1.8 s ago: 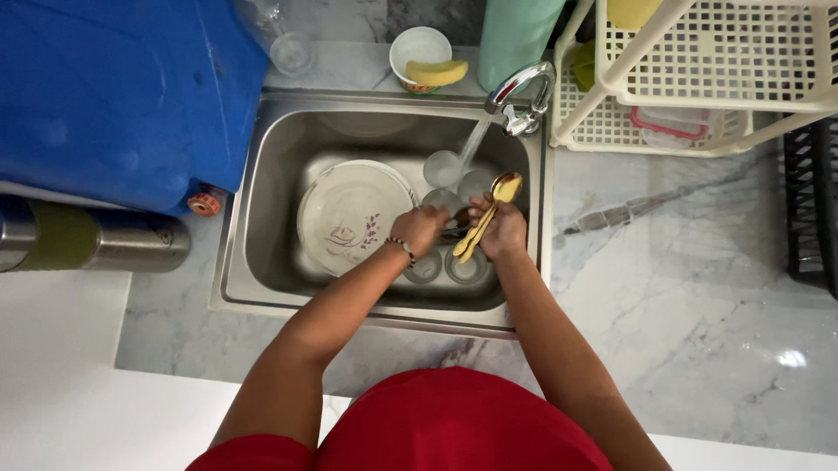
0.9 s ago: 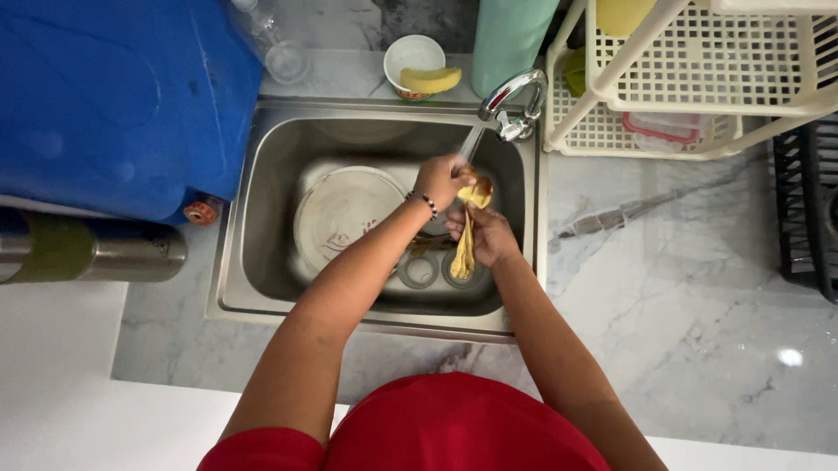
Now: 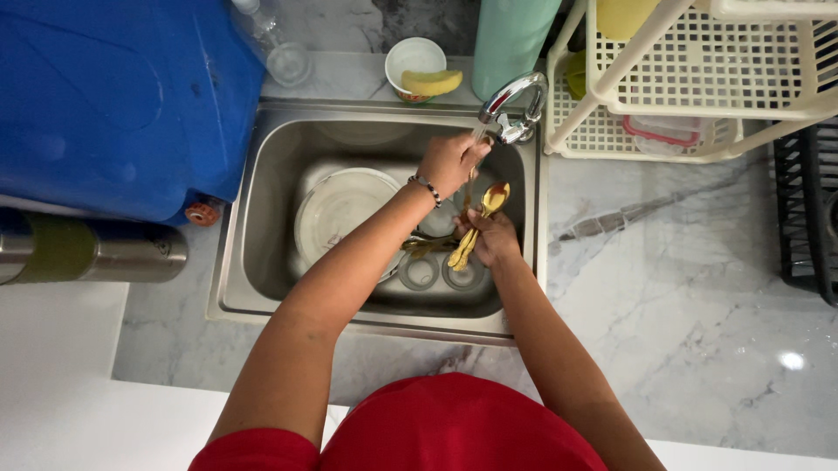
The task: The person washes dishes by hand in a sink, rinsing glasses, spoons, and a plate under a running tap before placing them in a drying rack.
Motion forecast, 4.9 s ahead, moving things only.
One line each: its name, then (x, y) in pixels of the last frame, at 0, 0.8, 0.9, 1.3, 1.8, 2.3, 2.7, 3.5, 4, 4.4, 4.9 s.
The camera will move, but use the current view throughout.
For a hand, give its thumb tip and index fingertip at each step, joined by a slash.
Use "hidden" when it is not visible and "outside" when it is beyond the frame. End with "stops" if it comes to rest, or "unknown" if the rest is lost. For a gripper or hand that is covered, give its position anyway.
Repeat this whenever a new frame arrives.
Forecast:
gold spoon: (469, 183) (469, 186) (467, 185) (473, 178) (442, 182) hidden hidden hidden hidden hidden hidden
left hand: (502, 144)/(494, 152) (490, 158)/(482, 183) (489, 157)/(482, 167) (498, 167)/(484, 160) (447, 186)/(445, 194) (453, 239)/(457, 240) (440, 241)/(443, 238) (453, 234)/(454, 235) (495, 197)/(489, 178) (495, 180)/(492, 172) (491, 161)/(487, 159)
right hand: (463, 208)/(472, 207) (467, 204)/(476, 204) (468, 204)/(474, 202) (468, 210)/(472, 204) (475, 208)/(478, 206) (481, 208)/(480, 202) (479, 208)/(478, 202) (473, 210)/(473, 198) (458, 210)/(452, 206) (461, 207)/(464, 204) (471, 200)/(473, 200)

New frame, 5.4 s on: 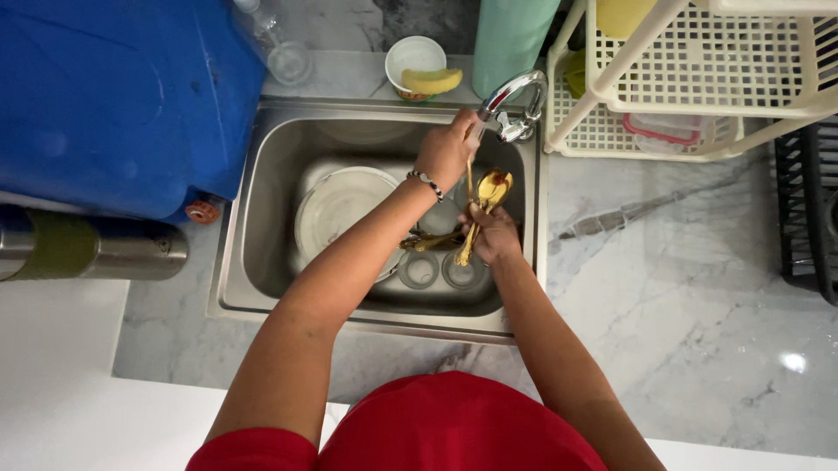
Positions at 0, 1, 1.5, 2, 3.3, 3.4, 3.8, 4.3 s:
gold spoon: (470, 170) (474, 167) (475, 163) (452, 192) hidden hidden hidden hidden
left hand: (485, 139)/(485, 120) (498, 137)/(502, 125) (511, 134)/(505, 124) (461, 169)/(454, 183) (477, 147)/(493, 129) (491, 138)/(500, 137) (499, 158)/(500, 129) (490, 165)/(481, 137)

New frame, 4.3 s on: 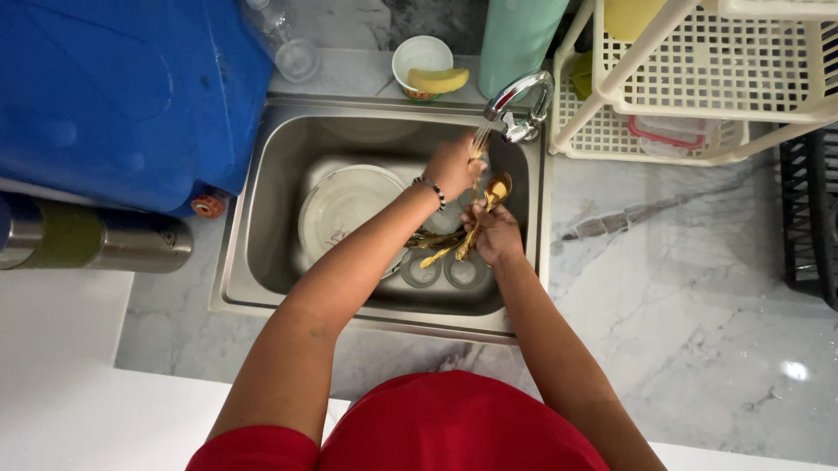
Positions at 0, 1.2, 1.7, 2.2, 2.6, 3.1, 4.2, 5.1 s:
bunch of gold spoons: (483, 216) (485, 216) (471, 227) (473, 216) (481, 217) (484, 215) (487, 209) (475, 217)
gold spoon: (477, 167) (457, 235) hidden hidden hidden hidden hidden hidden
gold spoon: hidden hidden hidden (467, 182) (473, 173) (479, 170) (449, 238) hidden
left hand: (494, 165)/(486, 137) (460, 242)/(454, 245) (497, 196)/(478, 171) (491, 145)/(495, 150) (505, 142)/(501, 139) (500, 151)/(492, 155) (462, 213)/(453, 219) (499, 192)/(485, 176)
right hand: (470, 203)/(478, 202) (484, 197)/(474, 198) (465, 204)/(459, 210) (465, 205)/(466, 206) (465, 202)/(472, 203) (469, 201)/(476, 203) (489, 197)/(481, 196) (465, 202)/(472, 211)

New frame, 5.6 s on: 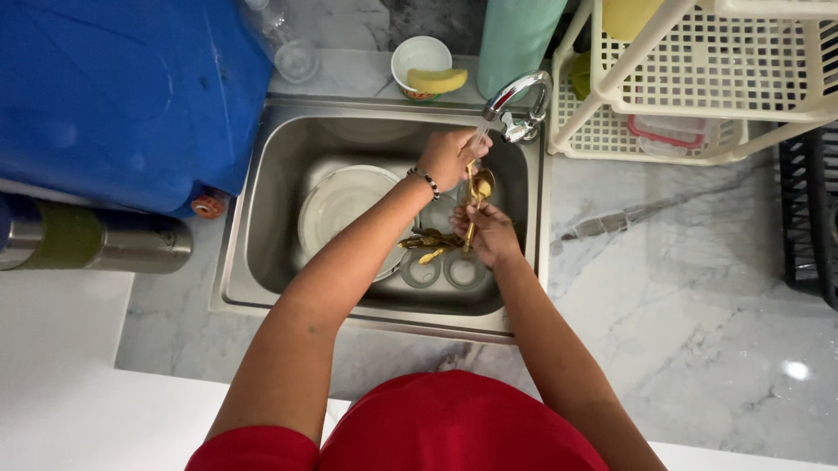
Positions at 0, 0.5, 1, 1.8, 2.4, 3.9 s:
bunch of gold spoons: (477, 209) (481, 209) (478, 213) (480, 215) (483, 210) (475, 179)
left hand: (496, 148)/(500, 146) (505, 150)/(493, 148) (487, 175)/(490, 124) (480, 163)/(464, 160) (467, 234)/(462, 246) (499, 149)/(509, 141)
right hand: (463, 205)/(468, 206) (468, 203)/(472, 202) (466, 204)/(470, 204) (474, 203)/(480, 209) (481, 200)/(478, 194) (471, 200)/(467, 203)

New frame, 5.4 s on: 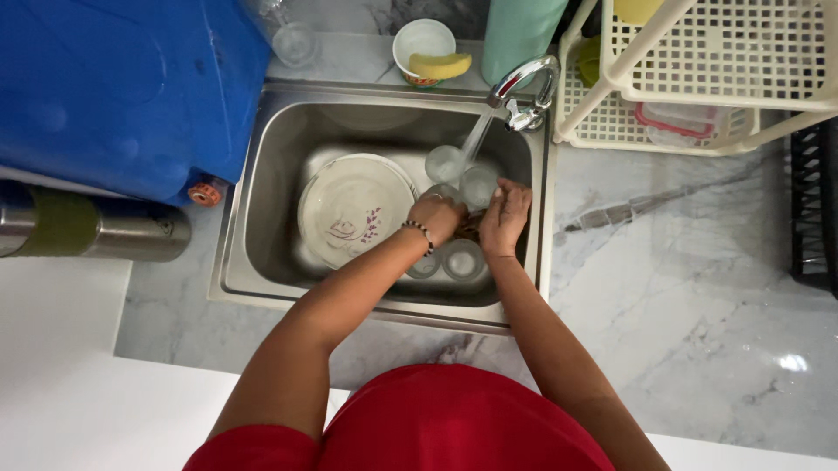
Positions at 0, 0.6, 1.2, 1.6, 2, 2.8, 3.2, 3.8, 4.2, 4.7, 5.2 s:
clear drinking glass: (423, 263) (423, 263) (423, 263) (423, 263) (423, 263) (416, 256) (451, 170) (488, 124) (492, 125) (490, 134) (483, 146)
clear drinking glass: (462, 260) (462, 260) (462, 260) (462, 260) (462, 260) (463, 261) (461, 263) (459, 226) (471, 189) (478, 173) (478, 178)
left hand: (483, 217)/(466, 217) (409, 204)/(405, 193) (302, 229)/(297, 237) (319, 218)/(303, 226) (328, 229)/(293, 226) (428, 284)/(429, 214) (474, 201)/(465, 153) (514, 153)/(499, 100) (521, 147)/(505, 91) (515, 162)/(504, 113) (504, 175)/(493, 130)
right hand: (504, 185)/(499, 176) (482, 200)/(483, 190) (472, 219)/(471, 213) (487, 226)/(487, 220) (481, 224)/(484, 214) (460, 284)/(471, 240) (462, 287)/(462, 248) (440, 250)/(476, 207) (444, 204)/(476, 173) (439, 188)/(476, 148) (440, 190)/(472, 151)

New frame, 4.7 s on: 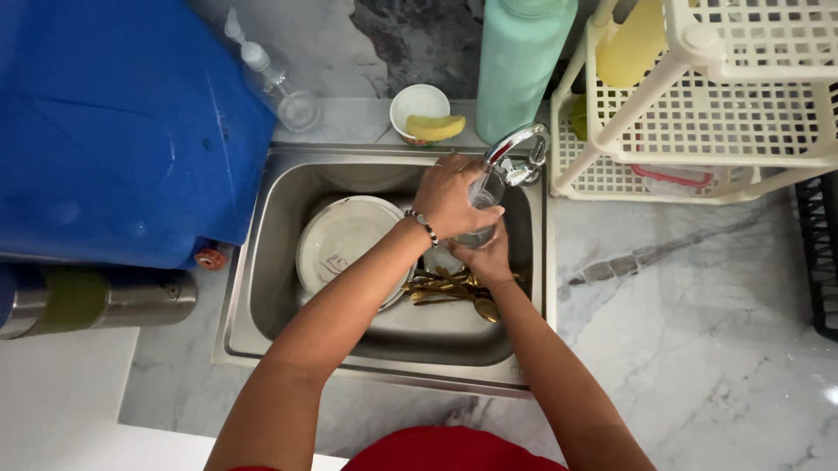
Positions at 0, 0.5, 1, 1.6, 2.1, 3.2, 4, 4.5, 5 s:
clear drinking glass: (483, 194) (477, 204) (473, 213) (481, 187) (481, 188) (477, 188) (433, 314) (442, 328) (433, 318)
clear drinking glass: (474, 230) (474, 234) (478, 235) (479, 229) (478, 231) (479, 227) (439, 200) (445, 209) (448, 194)
left hand: (508, 223)/(495, 175) (498, 235)/(485, 191) (493, 248)/(478, 186) (501, 222)/(482, 149) (501, 224)/(484, 153) (493, 226)/(477, 162) (435, 352)/(470, 301) (444, 366)/(478, 323) (447, 330)/(454, 318)
right hand: (435, 247)/(471, 207) (436, 248)/(467, 210) (437, 248)/(472, 209) (435, 239)/(472, 204) (434, 243)/(465, 207) (443, 237)/(473, 210) (423, 215)/(450, 166) (429, 175)/(462, 172) (429, 189)/(466, 174)

